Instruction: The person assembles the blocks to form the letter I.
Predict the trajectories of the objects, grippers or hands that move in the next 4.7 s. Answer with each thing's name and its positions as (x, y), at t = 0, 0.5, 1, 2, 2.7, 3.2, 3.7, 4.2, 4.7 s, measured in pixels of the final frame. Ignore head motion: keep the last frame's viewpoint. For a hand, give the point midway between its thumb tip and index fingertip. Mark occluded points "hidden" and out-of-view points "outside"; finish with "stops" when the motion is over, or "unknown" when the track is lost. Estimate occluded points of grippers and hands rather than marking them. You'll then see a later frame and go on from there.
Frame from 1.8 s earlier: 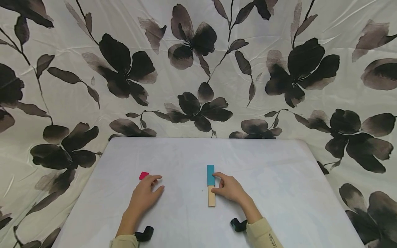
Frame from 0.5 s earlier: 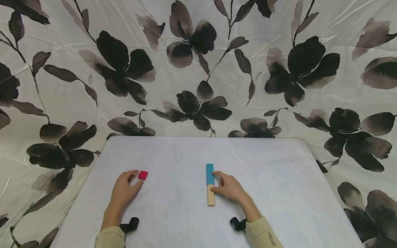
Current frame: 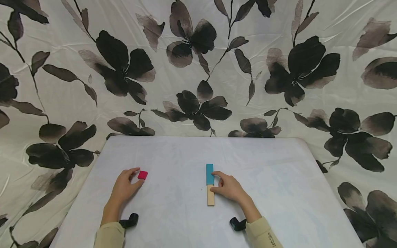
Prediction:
small red cube block: (143, 175) (143, 174) (143, 173) (157, 167) (167, 165) (174, 164) (180, 162) (186, 161) (191, 160)
left hand: (137, 174) (138, 173) (139, 173) (152, 167) (163, 165) (169, 164) (175, 162) (181, 160) (185, 159)

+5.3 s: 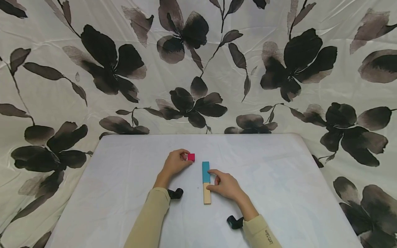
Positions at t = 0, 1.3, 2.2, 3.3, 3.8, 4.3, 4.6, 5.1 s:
small red cube block: (191, 157) (200, 157) (202, 156) (204, 156) stops
left hand: (186, 157) (194, 156) (196, 155) stops

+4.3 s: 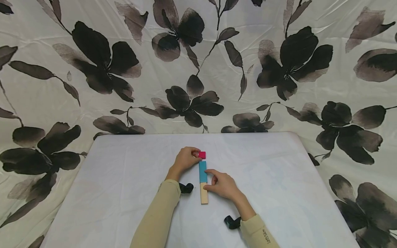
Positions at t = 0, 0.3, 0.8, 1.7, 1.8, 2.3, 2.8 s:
left hand: (195, 155) (195, 155) (195, 155) (193, 155) (192, 156) (187, 159) (181, 165)

